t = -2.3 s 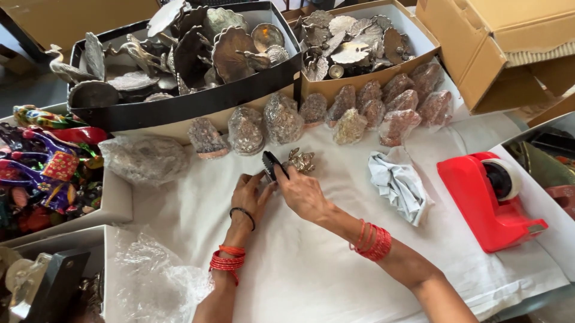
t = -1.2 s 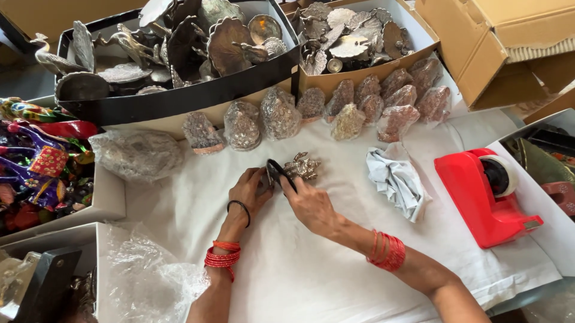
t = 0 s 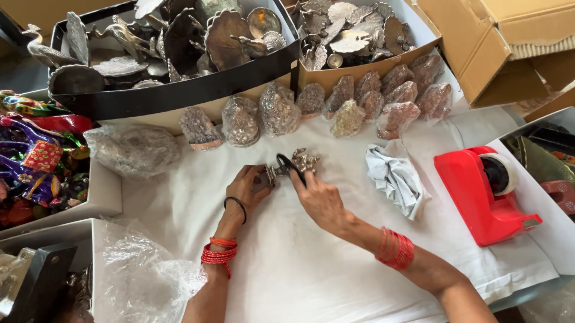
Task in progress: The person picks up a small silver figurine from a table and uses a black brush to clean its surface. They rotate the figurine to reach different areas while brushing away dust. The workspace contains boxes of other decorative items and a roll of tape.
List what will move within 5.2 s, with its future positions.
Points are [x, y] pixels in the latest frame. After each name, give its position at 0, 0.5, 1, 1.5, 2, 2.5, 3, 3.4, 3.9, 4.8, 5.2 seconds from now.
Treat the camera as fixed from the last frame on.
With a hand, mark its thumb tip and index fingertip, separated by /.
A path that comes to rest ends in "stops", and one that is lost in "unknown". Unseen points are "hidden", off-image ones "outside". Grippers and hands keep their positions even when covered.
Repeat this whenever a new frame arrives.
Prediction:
black cleaning brush: [290, 168] [309, 158] [299, 137] [295, 137] [312, 158] [322, 170] [295, 154] [297, 159] [324, 170] [306, 142] [343, 155]
right hand: [309, 189]/[295, 169] [323, 177]/[313, 155] [311, 155]/[303, 141] [310, 154]/[297, 134] [327, 177]/[316, 159] [334, 189]/[323, 170] [315, 173]/[299, 150] [314, 180]/[300, 161] [339, 188]/[324, 167] [322, 155]/[311, 137] [350, 163]/[346, 149]

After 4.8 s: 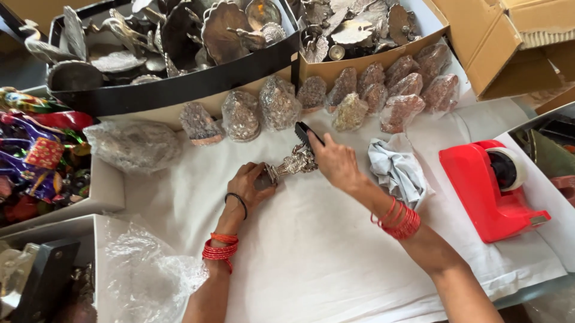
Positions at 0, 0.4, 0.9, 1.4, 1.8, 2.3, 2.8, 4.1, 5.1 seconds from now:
small silver figurine: [293, 163] [299, 167] [301, 172] [303, 182] [302, 181] [302, 182] [305, 183] [304, 184] [310, 188]
black cleaning brush: [308, 137] [346, 150] [343, 152] [342, 154] [327, 166] [327, 166] [303, 165] [301, 164] [343, 175]
left hand: [274, 188]/[264, 165] [279, 190]/[270, 168] [268, 185]/[283, 180] [265, 184]/[277, 174] [288, 203]/[275, 178] [287, 198]/[272, 176] [290, 200]/[275, 183] [290, 202]/[275, 183] [291, 203]/[282, 171]
right hand: [324, 150]/[313, 132] [353, 158]/[348, 144] [353, 162]/[350, 149] [353, 164]/[350, 150] [346, 171]/[335, 153] [355, 169]/[332, 154] [327, 166]/[307, 155] [326, 168]/[303, 154] [365, 179]/[346, 168]

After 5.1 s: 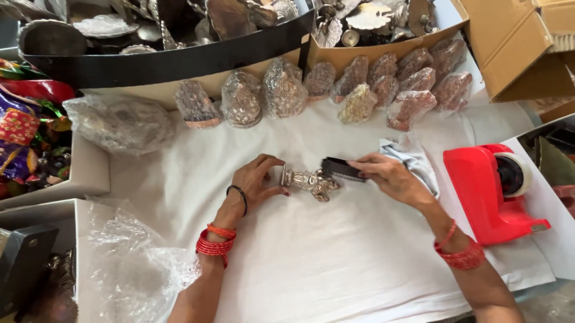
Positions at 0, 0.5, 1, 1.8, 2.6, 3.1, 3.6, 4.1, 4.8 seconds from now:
small silver figurine: [310, 181] [308, 184] [304, 184] [305, 181] [302, 171] [283, 157] stops
black cleaning brush: [344, 170] [331, 174] [301, 168] [318, 176] [343, 152] [307, 159] [301, 159] [299, 144] [304, 153]
left hand: [289, 195]/[281, 162] [287, 191]/[279, 166] [283, 194]/[277, 163] [283, 199]/[278, 166] [288, 201]/[275, 170] [300, 187]/[276, 155] [291, 185]/[283, 161] [288, 183]/[280, 167] [278, 182]/[275, 166]
right hand: [367, 175]/[347, 163] [353, 183]/[340, 168] [325, 180]/[309, 163] [343, 171]/[328, 169] [365, 156]/[355, 150] [313, 170]/[315, 146] [304, 172]/[309, 151] [304, 156]/[304, 134] [311, 170]/[309, 144]

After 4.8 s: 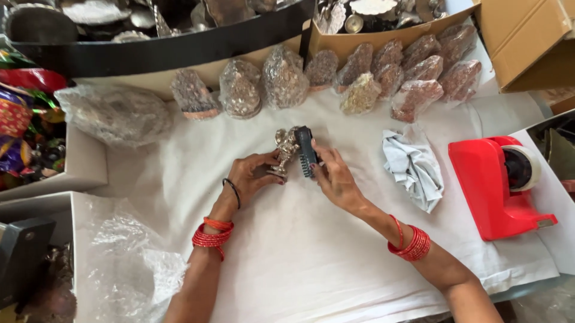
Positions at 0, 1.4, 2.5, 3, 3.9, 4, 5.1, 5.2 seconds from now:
black cleaning brush: [306, 151] [306, 135] [308, 155] [308, 160] [277, 143] [285, 146] stops
left hand: [280, 180]/[277, 164] [276, 178]/[276, 170] [279, 176]/[280, 167] [279, 174]/[280, 165] [276, 169]/[273, 160] stops
right hand: [314, 167]/[312, 141] [315, 150]/[313, 126] [308, 169]/[316, 150] [304, 179]/[314, 157] [295, 164]/[282, 143] [297, 173]/[286, 152] [299, 168]/[294, 153] [302, 169]/[296, 153]

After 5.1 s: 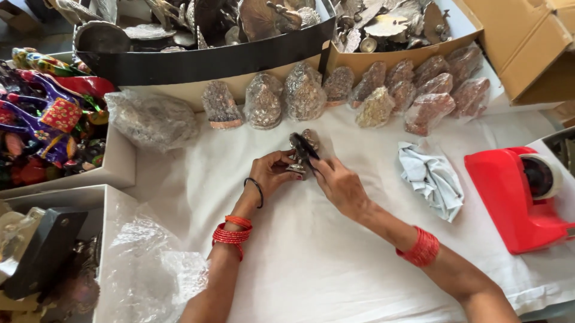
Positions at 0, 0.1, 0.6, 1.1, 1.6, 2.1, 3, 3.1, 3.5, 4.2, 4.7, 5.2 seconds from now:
small silver figurine: [301, 154] [302, 153] [298, 149] [295, 148] [295, 152] [289, 154] [298, 154] [297, 154] [302, 160] [313, 168] [309, 167] [304, 165]
black cleaning brush: [305, 152] [308, 153] [306, 156] [306, 155] [282, 147] [279, 144] [309, 145] [307, 142] [306, 144] [320, 158] [312, 150] [301, 139]
left hand: [297, 174]/[294, 165] [298, 174]/[294, 166] [293, 170]/[291, 161] [292, 168]/[270, 151] [292, 172]/[270, 154] [292, 170]/[274, 155] [294, 171]/[290, 161] [294, 172]/[290, 162] [302, 179]/[295, 170] [319, 192]/[307, 181] [318, 191]/[305, 179] [318, 189]/[306, 175]
right hand: [317, 175]/[313, 160] [320, 176]/[315, 159] [329, 177]/[307, 157] [333, 178]/[306, 156] [304, 161]/[284, 145] [300, 157]/[284, 140] [323, 167]/[310, 145] [322, 161]/[308, 137] [324, 165]/[311, 142] [340, 182]/[323, 155] [330, 172]/[316, 148] [307, 159]/[304, 140]

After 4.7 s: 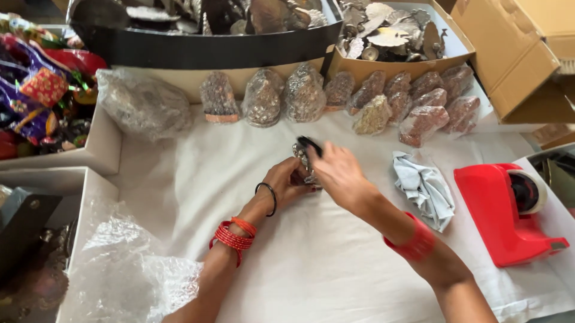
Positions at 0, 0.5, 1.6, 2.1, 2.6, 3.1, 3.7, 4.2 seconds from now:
small silver figurine: [305, 164] [301, 161] [304, 166] [312, 155] [312, 157] [314, 157] [315, 158] [319, 159]
black cleaning brush: [311, 147] [299, 135] [297, 144] [333, 145] [330, 144] [328, 143] [331, 142] [320, 136]
right hand: [327, 170]/[315, 145] [304, 156]/[303, 137] [314, 161]/[305, 144] [353, 168]/[335, 144] [352, 167]/[331, 146] [343, 164]/[324, 143] [348, 164]/[328, 141] [343, 147]/[319, 128]

